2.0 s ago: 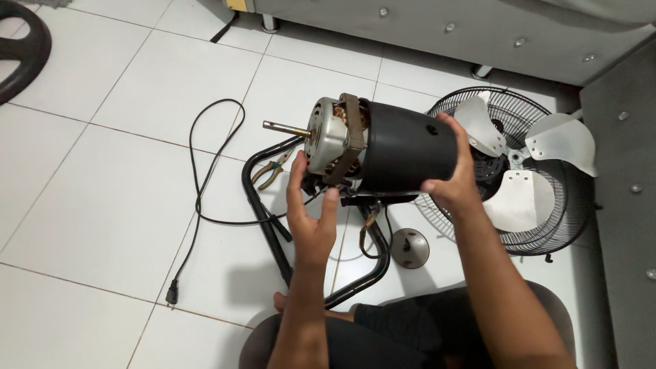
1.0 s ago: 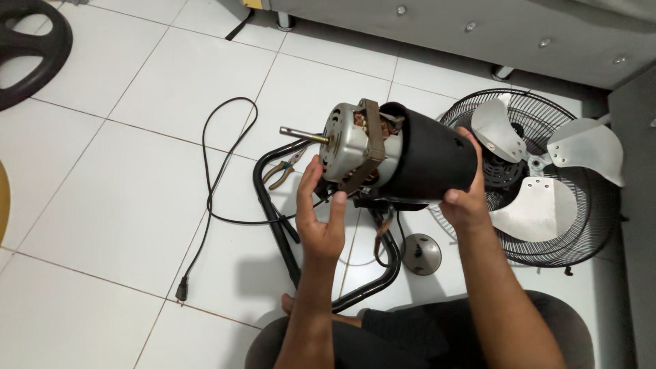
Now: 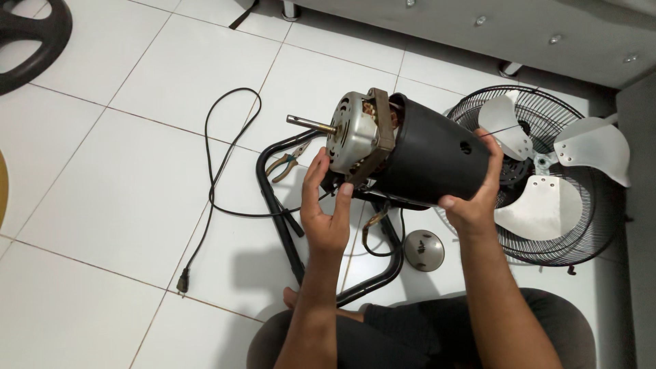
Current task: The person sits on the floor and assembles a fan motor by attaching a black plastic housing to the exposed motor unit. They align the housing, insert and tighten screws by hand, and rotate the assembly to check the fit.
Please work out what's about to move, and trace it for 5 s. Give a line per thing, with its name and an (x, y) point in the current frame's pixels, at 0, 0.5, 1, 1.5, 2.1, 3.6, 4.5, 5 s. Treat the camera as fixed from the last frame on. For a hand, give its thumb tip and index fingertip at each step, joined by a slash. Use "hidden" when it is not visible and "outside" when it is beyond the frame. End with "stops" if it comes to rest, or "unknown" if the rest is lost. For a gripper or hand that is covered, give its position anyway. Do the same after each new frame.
black plastic motor housing: (433, 154) (434, 156) (450, 148) (453, 153) (432, 161) (452, 167) (456, 177) (447, 182)
metal fan motor on black tubular stand: (364, 136) (361, 139) (368, 136) (368, 138) (353, 142) (333, 140) (364, 137) (343, 137)
left hand: (347, 185)/(327, 158) (348, 186)/(326, 159) (347, 185)/(327, 158) (348, 185)/(327, 160) (341, 190)/(316, 153) (342, 168)/(337, 158) (361, 162)/(360, 152) (346, 174)/(344, 148)
right hand: (446, 202)/(481, 133) (454, 200)/(478, 134) (484, 185)/(463, 149) (486, 186)/(486, 123) (466, 192)/(481, 132) (466, 207)/(501, 147) (470, 218)/(511, 166) (461, 225)/(503, 168)

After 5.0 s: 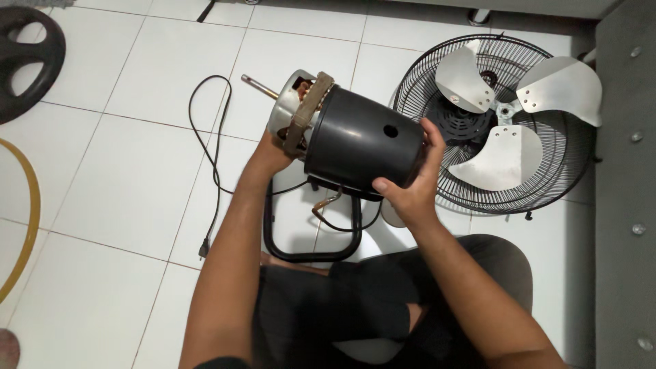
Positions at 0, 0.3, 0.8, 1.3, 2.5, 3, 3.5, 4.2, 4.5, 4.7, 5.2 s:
black plastic motor housing: (365, 141) (355, 147) (373, 140) (359, 141) (355, 157) (355, 155) (337, 165) (345, 157) (346, 156) (348, 160) (352, 158)
metal fan motor on black tubular stand: (298, 111) (301, 107) (334, 93) (323, 92) (311, 104) (310, 106) (312, 101) (316, 99) (318, 98) (316, 102) (312, 104)
brown sleeved wire bundle: (325, 203) (325, 203) (325, 203) (325, 203) (325, 203) (325, 203) (325, 203) (325, 203) (325, 203) (325, 203) (300, 191)
left hand: (307, 145)/(302, 121) (307, 146)/(303, 126) (317, 129)/(322, 118) (314, 128)/(314, 113) (297, 118)/(304, 120) (302, 125)/(306, 122) (297, 124)/(299, 120) (281, 119)/(281, 100) (285, 119)/(283, 101) (284, 121)/(281, 104) (306, 195)/(303, 179)
right hand: (374, 180)/(425, 120) (361, 192)/(416, 121) (382, 183)/(432, 123) (362, 187)/(419, 131) (347, 219)/(409, 166) (352, 217)/(410, 158) (328, 227)/(394, 179) (339, 217)/(402, 169) (340, 217)/(402, 168) (345, 218)/(407, 166) (350, 214)/(408, 153)

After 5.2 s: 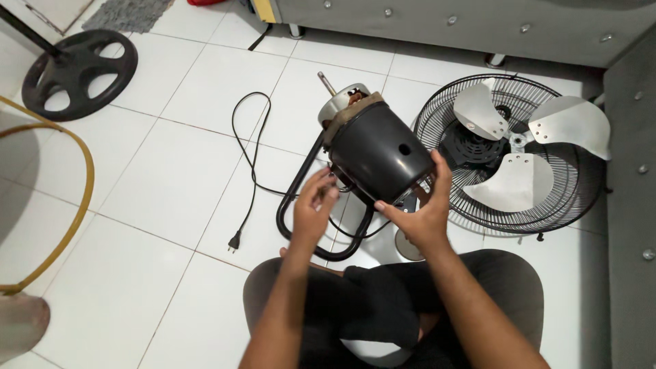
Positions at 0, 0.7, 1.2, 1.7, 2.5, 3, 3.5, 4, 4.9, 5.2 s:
black plastic motor housing: (381, 154) (382, 162) (385, 162) (386, 163) (374, 155) (374, 154) (376, 155) (375, 152) (371, 134) (374, 130)
metal fan motor on black tubular stand: (348, 110) (348, 110) (348, 110) (348, 110) (348, 110) (348, 110) (348, 110) (348, 110) (353, 98) (355, 94)
brown sleeved wire bundle: (334, 178) (333, 195) (334, 193) (336, 190) (333, 179) (333, 182) (333, 181) (337, 183) hidden hidden
left hand: (335, 190)/(332, 177) (340, 197)/(337, 188) (347, 195)/(346, 190) (345, 192)/(343, 186) (337, 182)/(336, 178) (342, 187)/(340, 180) (341, 183)/(340, 178) (330, 172)/(328, 162) (340, 116)/(340, 96) (342, 115)/(341, 97)
right hand: (376, 205)/(432, 152) (375, 217)/(435, 166) (378, 217)/(437, 169) (376, 217)/(440, 172) (364, 205)/(425, 163) (366, 207)/(424, 162) (367, 205)/(428, 163) (364, 205)/(428, 161) (355, 189)/(416, 145) (355, 186)/(418, 142)

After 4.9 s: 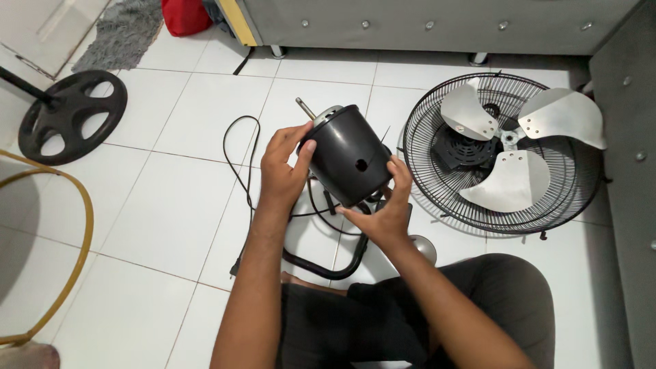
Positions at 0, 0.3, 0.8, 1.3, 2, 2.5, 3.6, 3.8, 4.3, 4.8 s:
black plastic motor housing: (346, 156) (348, 151) (348, 146) (341, 152) (350, 162) (363, 156) (364, 156) (362, 157) (356, 157) (354, 155)
metal fan motor on black tubular stand: (326, 121) (328, 116) (328, 117) (321, 124) (303, 134) stops
brown sleeved wire bundle: hidden hidden hidden hidden (311, 186) (313, 186) (312, 187) (314, 189) (313, 200) (309, 200)
left hand: (312, 142)/(310, 123) (315, 141)/(312, 123) (330, 148)/(311, 120) (321, 150)/(303, 123) (313, 194)/(315, 182) (309, 194)/(310, 184) (315, 187)/(313, 180) (314, 189)/(315, 184) (324, 197)/(320, 187) (314, 201)/(314, 190)
right hand: (338, 210)/(392, 162) (338, 207)/(393, 159) (384, 204)/(417, 158) (426, 210)/(441, 189) (337, 216)/(399, 168) (352, 204)/(413, 155) (357, 206)/(415, 154) (358, 208)/(410, 154) (357, 209)/(401, 147) (357, 209)/(394, 145)

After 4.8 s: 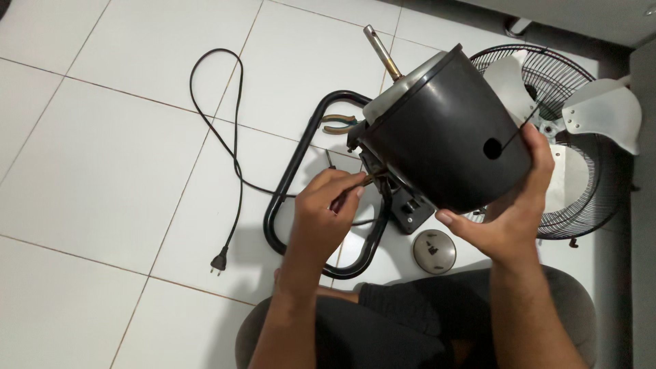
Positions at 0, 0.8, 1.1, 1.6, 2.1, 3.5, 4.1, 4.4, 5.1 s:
black plastic motor housing: (448, 135) (440, 138) (446, 157) (456, 185) (443, 216) (464, 202) (456, 205) (456, 206) (429, 213)
brown sleeved wire bundle: (355, 188) (369, 180) (366, 184) (368, 196) (367, 203) (358, 205) stops
left hand: (361, 190)/(364, 174) (375, 180)/(377, 169) (377, 184)/(380, 173) (383, 196)/(385, 187) (375, 207)/(376, 199) (363, 205)/(366, 197) (369, 208)/(366, 197) (368, 208)/(368, 200) (360, 211)/(360, 204)
right hand: (439, 213)/(523, 131) (426, 217)/(524, 141) (424, 231)/(529, 179) (439, 246)/(507, 179) (407, 267)/(494, 229) (420, 254)/(495, 213) (415, 255)/(482, 214) (412, 257)/(485, 215) (399, 265)/(482, 224)

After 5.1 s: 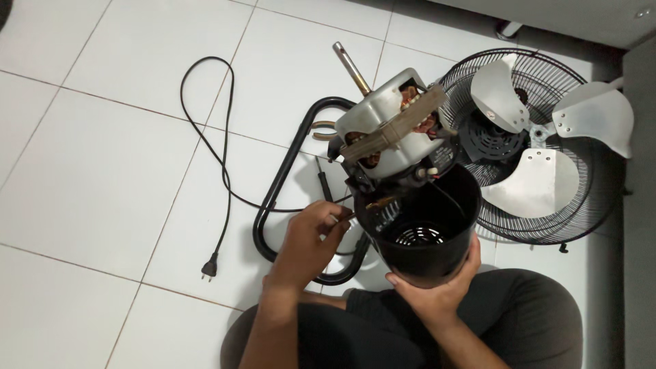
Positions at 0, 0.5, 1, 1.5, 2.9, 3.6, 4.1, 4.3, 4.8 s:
black plastic motor housing: (420, 223) (422, 227) (437, 224) (446, 222) (429, 159) (420, 173) (400, 201) (396, 200) (434, 165)
brown sleeved wire bundle: (346, 217) (348, 218) (357, 223) (365, 216) (354, 187) (343, 200) (335, 200) (336, 201) (358, 208)
left hand: (349, 223)/(350, 216) (361, 219)/(361, 214) (367, 225)/(371, 218) (384, 218)/(386, 212) (364, 192)/(360, 178) (351, 192)/(350, 185) (345, 197)/(343, 194) (345, 199)/(341, 196) (371, 208)/(365, 200)
right hand: (390, 276)/(474, 235) (396, 277)/(483, 237) (409, 276)/(499, 239) (420, 273)/(520, 237) (413, 225)/(505, 160) (403, 244)/(485, 181) (384, 259)/(448, 216) (386, 260)/(447, 218) (441, 235)/(524, 180)

